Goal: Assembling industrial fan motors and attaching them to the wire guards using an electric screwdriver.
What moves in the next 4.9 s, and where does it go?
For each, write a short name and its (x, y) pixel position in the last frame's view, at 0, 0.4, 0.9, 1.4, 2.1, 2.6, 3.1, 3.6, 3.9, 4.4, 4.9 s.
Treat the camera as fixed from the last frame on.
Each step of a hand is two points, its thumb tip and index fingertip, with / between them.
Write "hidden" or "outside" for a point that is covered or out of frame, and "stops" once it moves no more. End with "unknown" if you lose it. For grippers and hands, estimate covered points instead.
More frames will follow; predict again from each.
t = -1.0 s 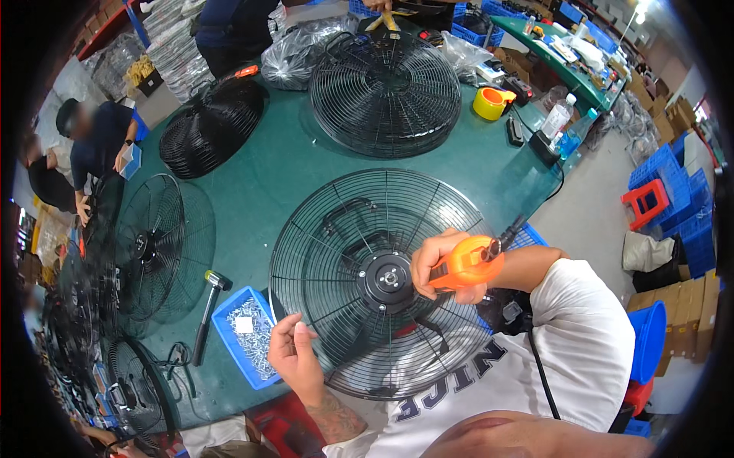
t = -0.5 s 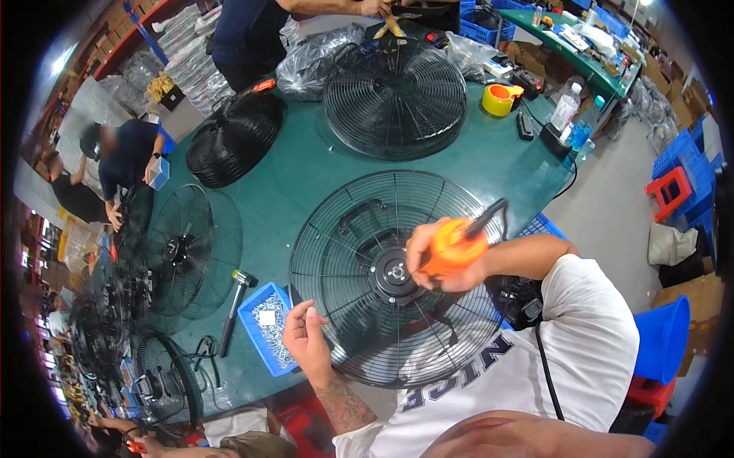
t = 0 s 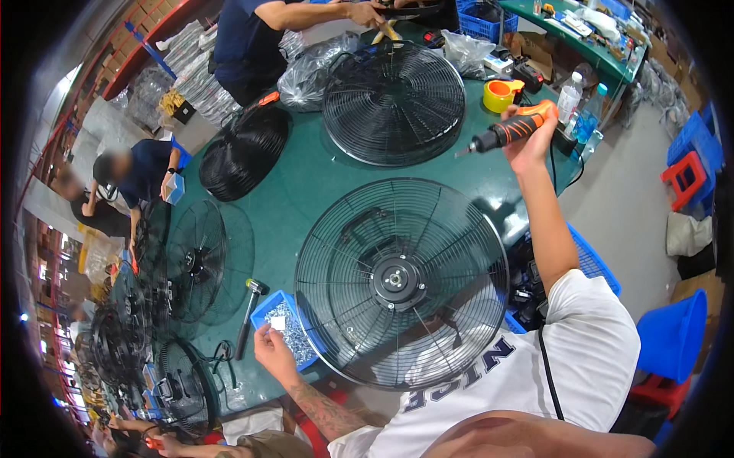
orange and black electric screwdriver: (512, 129) (480, 159) (470, 159) (473, 170) stops
wire fan guard with attached motor: (397, 281) (397, 281) (397, 281) (397, 281) (391, 280) (269, 273) (141, 271) (145, 278) (149, 275) (150, 273) (144, 280)
left hand: (269, 331)/(267, 326) (282, 333)/(279, 331) (277, 334)/(271, 331) (277, 337)/(271, 336) (338, 355)/(345, 337) (242, 367)/(244, 345) (147, 304)/(147, 299) (159, 307)/(160, 305) (154, 318)/(156, 312) (154, 320)/(160, 315) (150, 318)/(156, 321)
right hand: (552, 111)/(517, 111) (501, 144)/(484, 156) (484, 154)/(469, 169) (462, 173)/(450, 188) (456, 195)/(439, 205) (464, 185)/(447, 197) (451, 206)/(448, 207) (454, 205)/(452, 206) (448, 211)/(445, 213) (446, 215)/(443, 216) (443, 216)/(442, 218)

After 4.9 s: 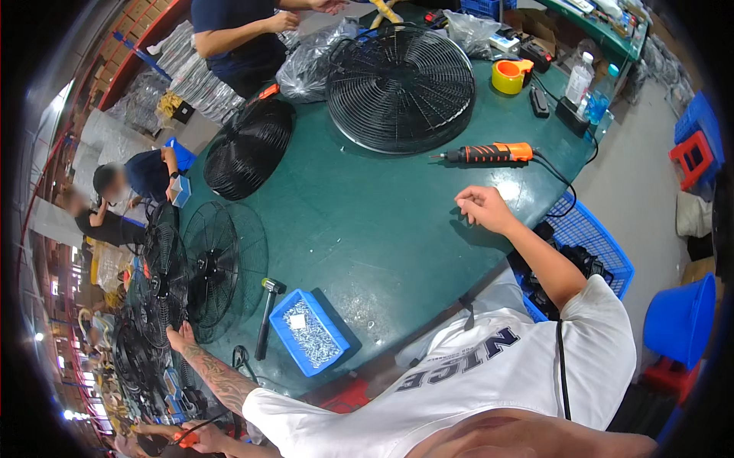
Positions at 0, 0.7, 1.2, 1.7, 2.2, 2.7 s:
wire fan guard with attached motor: (162, 282) (231, 239) stops
black fan motor with handle: hidden hidden (549, 278) (537, 267) (560, 278) (406, 294)
left hand: (171, 319)/(177, 321) (479, 245)/(487, 216) (519, 234)/(529, 200) (524, 235)/(528, 202) (533, 293)/(520, 249) (429, 309)/(380, 286)
right hand: (462, 202)/(461, 203) (545, 255)/(538, 260) (540, 270)/(542, 277) (521, 265)/(526, 266) (584, 283)/(588, 263) (450, 254)/(436, 232)

